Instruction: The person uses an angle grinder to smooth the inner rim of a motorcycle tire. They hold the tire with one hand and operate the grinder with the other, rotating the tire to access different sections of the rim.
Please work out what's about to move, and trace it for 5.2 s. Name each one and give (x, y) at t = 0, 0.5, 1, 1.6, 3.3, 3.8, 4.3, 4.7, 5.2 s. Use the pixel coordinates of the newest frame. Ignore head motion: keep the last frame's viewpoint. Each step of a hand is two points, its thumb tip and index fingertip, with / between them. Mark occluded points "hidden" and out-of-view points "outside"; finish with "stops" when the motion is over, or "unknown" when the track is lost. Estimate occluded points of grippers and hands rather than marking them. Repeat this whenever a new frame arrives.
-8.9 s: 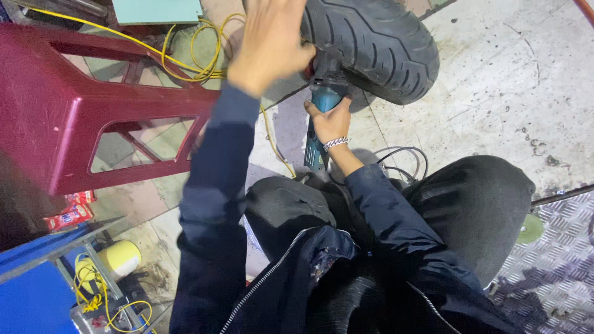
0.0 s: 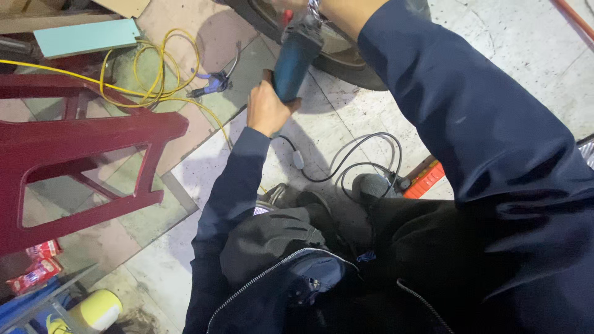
teal angle grinder: (295, 60) (312, 66) (304, 65) (314, 77) (285, 105) (290, 79) (277, 95) (279, 80) (275, 81)
black motorcycle tire with metal rim: hidden hidden (330, 25) (331, 27) hidden hidden (302, 41) (280, 48) (268, 53)
left hand: (298, 102)/(271, 75) (317, 102)/(293, 78) (311, 96)/(287, 77) (321, 111)/(299, 91) (294, 141)/(269, 122) (300, 114)/(276, 103) (290, 130)/(264, 107) (293, 115)/(268, 102) (290, 116)/(265, 103)

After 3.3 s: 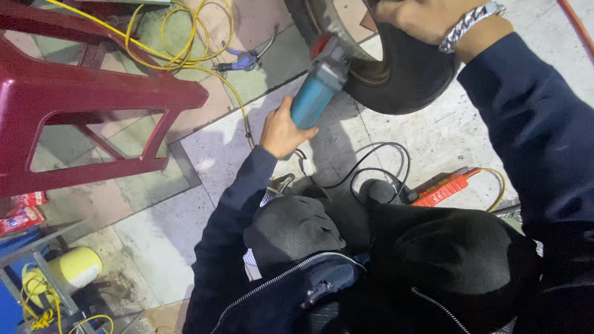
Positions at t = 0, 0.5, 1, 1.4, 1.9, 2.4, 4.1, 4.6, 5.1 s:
teal angle grinder: (316, 93) (325, 68) (310, 82) (317, 67) (311, 68) (312, 69) (288, 95) (270, 142) (326, 91)
black motorcycle tire with metal rim: hidden hidden (357, 32) (342, 33) (332, 36) (328, 36) (333, 34) hidden hidden
left hand: (317, 131)/(295, 107) (327, 105)/(305, 90) (315, 119)/(293, 91) (323, 104)/(299, 87) (318, 105)/(295, 87) (319, 103)/(298, 87) (295, 132)/(270, 110) (282, 177)/(261, 159) (330, 126)/(310, 108)

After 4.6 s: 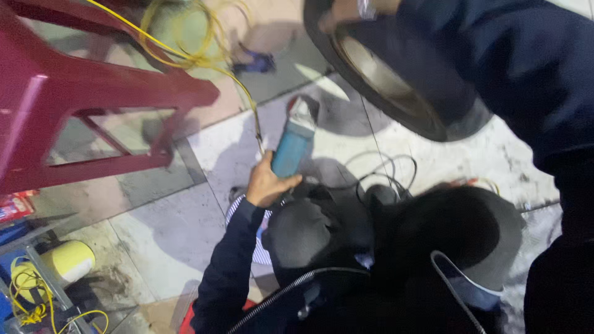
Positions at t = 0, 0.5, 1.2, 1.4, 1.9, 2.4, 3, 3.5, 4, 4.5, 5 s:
teal angle grinder: (291, 150) (351, 106) (341, 94) (330, 95) (320, 126) (282, 147) (320, 140) (488, 169) (555, 238) (551, 149) (482, 148)
black motorcycle tire with metal rim: hidden hidden (382, 45) (384, 47) (382, 45) (460, 59) (431, 107) (445, 109) (429, 109) (434, 106) (434, 106)
left hand: (302, 186)/(280, 166) (353, 139)/(333, 121) (346, 125)/(323, 111) (336, 127)/(313, 108) (325, 159)/(303, 139) (292, 176)/(271, 156) (331, 175)/(313, 153) (399, 155)/(387, 117) (374, 121)/(345, 112) (471, 243)/(472, 202) (497, 229)/(502, 223)

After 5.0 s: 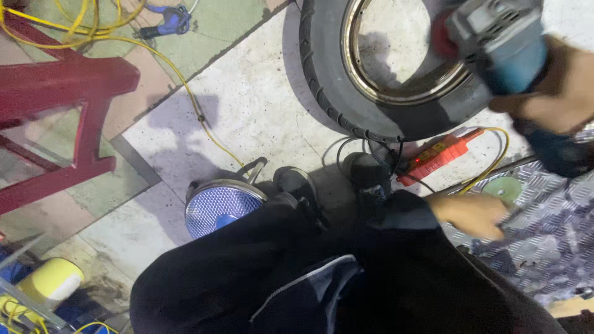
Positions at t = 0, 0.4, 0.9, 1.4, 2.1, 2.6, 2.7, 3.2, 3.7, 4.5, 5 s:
teal angle grinder: (487, 77) (423, 87) (409, 75) (415, 46) (427, 37) (407, 70) (410, 69) (419, 43) (451, 30) (436, 21) (464, 29)
left hand: (509, 181)/(515, 171) (425, 123)/(435, 118) (430, 98)/(424, 103) (431, 70)/(430, 64) (444, 62)/(436, 71) (436, 84)/(422, 78) (436, 88)/(422, 79) (436, 63)/(428, 70) (463, 53)/(450, 59) (445, 48)/(432, 58) (471, 57)/(456, 65)

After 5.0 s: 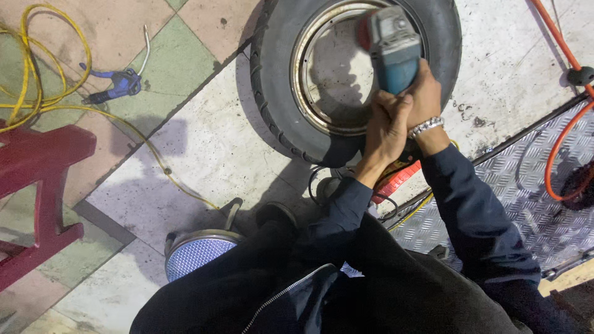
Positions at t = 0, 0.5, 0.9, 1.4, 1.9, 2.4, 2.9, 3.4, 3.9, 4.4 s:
teal angle grinder: (397, 71) (376, 70) (455, 115) (476, 135) (401, 127) (263, 155) (260, 131) (302, 120) (298, 118) (320, 144)
black motorcycle tire with metal rim: (356, 65) (356, 65) (347, 65) (316, 60) (278, 106) (287, 107) stops
left hand: (407, 99)/(397, 103) (390, 100)/(380, 107) (332, 23)/outside (271, 32)/outside (243, 176)/(214, 174) (315, 194)/(306, 170) (310, 175)/(305, 158) (328, 178)/(326, 161) (323, 177)/(319, 156) (341, 208)/(338, 188)
right hand: (382, 93)/(412, 80) (366, 94)/(391, 74) (423, 131)/(451, 102) (442, 148)/(472, 126) (374, 147)/(403, 114) (263, 183)/(272, 145) (260, 155)/(277, 121) (295, 143)/(318, 117) (293, 142)/(315, 118) (310, 169)/(334, 147)

